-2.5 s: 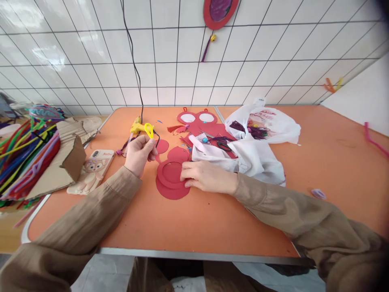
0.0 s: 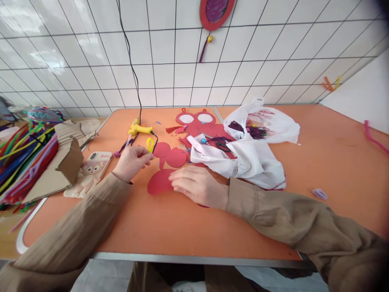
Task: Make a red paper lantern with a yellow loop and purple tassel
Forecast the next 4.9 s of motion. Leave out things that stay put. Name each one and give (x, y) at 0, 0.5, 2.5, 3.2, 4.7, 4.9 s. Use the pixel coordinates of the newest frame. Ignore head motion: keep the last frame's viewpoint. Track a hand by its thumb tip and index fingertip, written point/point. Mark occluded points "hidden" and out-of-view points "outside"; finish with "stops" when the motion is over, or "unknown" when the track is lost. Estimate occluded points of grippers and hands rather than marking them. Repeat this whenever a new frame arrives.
yellow pipe cleaner loop: (150, 145) (141, 134) (164, 151) (151, 144) (179, 168) (167, 152)
large red paper disc: (164, 182) (175, 162) (180, 155) (178, 153) (207, 192) (193, 170)
left hand: (155, 155)/(151, 160) (150, 145)/(145, 152) (171, 162)/(165, 165) (159, 151)/(154, 158) (183, 180)/(182, 185) (173, 165)/(170, 170)
right hand: (175, 187)/(174, 188) (189, 146)/(192, 158) (186, 150)/(192, 153) (198, 151)/(184, 153) (173, 178)/(176, 181) (177, 163)/(176, 166)

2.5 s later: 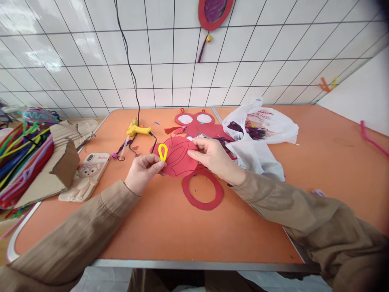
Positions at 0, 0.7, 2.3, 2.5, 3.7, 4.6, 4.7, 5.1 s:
yellow pipe cleaner loop: (163, 152) (150, 145) (179, 171) (166, 154) (184, 162) (184, 164) (185, 167) (192, 155)
large red paper disc: (179, 157) (178, 155) (208, 195) (193, 171) (185, 185) (182, 193) (183, 197) (183, 196)
left hand: (170, 163)/(164, 167) (158, 153)/(152, 159) (183, 183)/(181, 187) (172, 167)/(169, 172) (182, 171)/(175, 178) (183, 172)/(177, 172) (184, 176)/(178, 175) (181, 176)/(175, 176)
right hand: (186, 151)/(192, 154) (198, 152)/(183, 154) (173, 181)/(175, 184) (177, 165)/(176, 168) (177, 168)/(180, 168) (181, 176)/(173, 168) (183, 177)/(174, 172) (185, 159)/(186, 162)

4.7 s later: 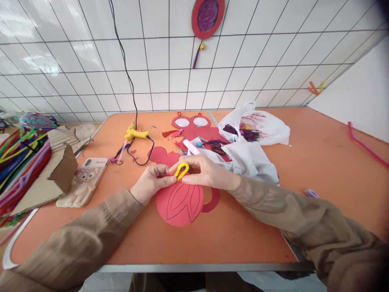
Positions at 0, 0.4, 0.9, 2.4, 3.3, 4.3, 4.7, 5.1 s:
yellow pipe cleaner loop: (182, 170) (188, 158) (185, 182) (177, 167) (187, 151) (175, 194) stops
large red paper disc: (180, 200) (180, 199) (172, 211) (179, 200) (170, 180) (154, 163) (159, 168) (160, 168)
yellow hot glue gun: (134, 133) (134, 133) (134, 133) (134, 133) (134, 133) (134, 133) (128, 127) (122, 120)
left hand: (181, 179)/(175, 178) (178, 179)/(172, 179) (185, 189)/(186, 191) (186, 182)/(178, 186) (174, 169)/(170, 169) (154, 153)/(151, 153) (159, 156)/(155, 158) (159, 157)/(156, 159)
right hand: (180, 180)/(171, 176) (181, 163)/(183, 166) (179, 192)/(182, 193) (172, 177)/(179, 174) (179, 156)/(186, 156) (165, 133)/(162, 140) unknown

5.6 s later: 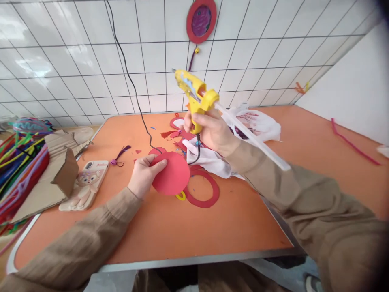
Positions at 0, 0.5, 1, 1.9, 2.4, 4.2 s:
large red paper disc: (170, 173) (175, 161) (177, 151) (185, 155) (179, 147) (178, 147)
yellow hot glue gun: (196, 93) (212, 131) (215, 129) (214, 129) (216, 135) (204, 147)
left hand: (172, 160)/(167, 163) (178, 151)/(173, 149) (181, 140)/(175, 139) (191, 144)/(186, 139) (183, 138)/(180, 141) (185, 137)/(183, 142)
right hand: (188, 115)/(187, 113) (207, 140)/(190, 137) (202, 141)/(200, 144) (198, 144)/(204, 144) (200, 145)/(210, 150) (194, 157)/(206, 162)

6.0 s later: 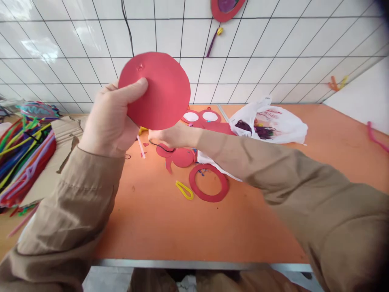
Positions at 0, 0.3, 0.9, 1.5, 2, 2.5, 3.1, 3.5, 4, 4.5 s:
yellow pipe cleaner loop: (185, 191) (189, 192) (202, 197) (223, 166) (225, 173) (224, 176) (220, 177) (218, 177) stops
large red paper disc: (154, 91) (183, 119) (185, 151) (201, 178) (211, 193) (211, 195) (212, 199) (212, 200) (211, 200) (212, 203)
left hand: (145, 77)/(147, 84) (182, 107)/(180, 112) (191, 142)/(187, 142) (209, 166)/(204, 165) (222, 180)/(217, 176) (225, 184)/(219, 178) (223, 188)/(223, 184) (224, 190)/(224, 186) (225, 183)/(221, 184) (217, 186)/(217, 185)
right hand: (164, 141)/(161, 150) (183, 188)/(182, 195) (201, 194)/(203, 203) (225, 161)/(220, 161) (227, 165)/(219, 169) (221, 169)/(219, 171) (220, 168)/(211, 172) (218, 168)/(209, 172) (216, 170)/(208, 173) (215, 169)/(208, 175)

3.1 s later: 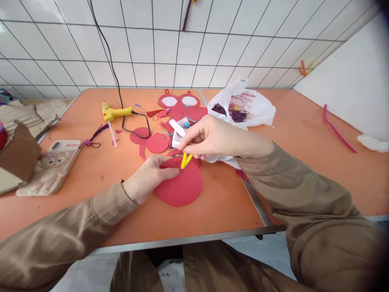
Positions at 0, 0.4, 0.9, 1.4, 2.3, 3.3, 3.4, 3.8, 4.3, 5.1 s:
yellow pipe cleaner loop: (186, 160) (185, 160) (184, 160) (182, 160) (177, 157) (174, 152) (175, 148) (172, 147) (175, 148) (174, 150)
large red paper disc: (178, 182) (178, 182) (177, 183) (178, 185) (179, 186) (176, 179) (176, 174) (174, 171) (174, 174) (174, 176)
left hand: (187, 170)/(190, 166) (189, 171)/(191, 168) (189, 164)/(189, 166) (183, 169)/(185, 167) (184, 171)/(188, 161) (179, 165)/(173, 135) (180, 164)/(175, 142) (182, 162)/(177, 164) (183, 164)/(178, 167) (183, 168)/(178, 170)
right hand: (186, 151)/(178, 156) (186, 152)/(177, 155) (184, 153)/(176, 157) (183, 152)/(175, 158) (178, 156)/(169, 156) (174, 160)/(181, 163) (174, 158)/(182, 161) (170, 157)/(175, 159) (168, 160)/(176, 159) (172, 163)/(178, 162)

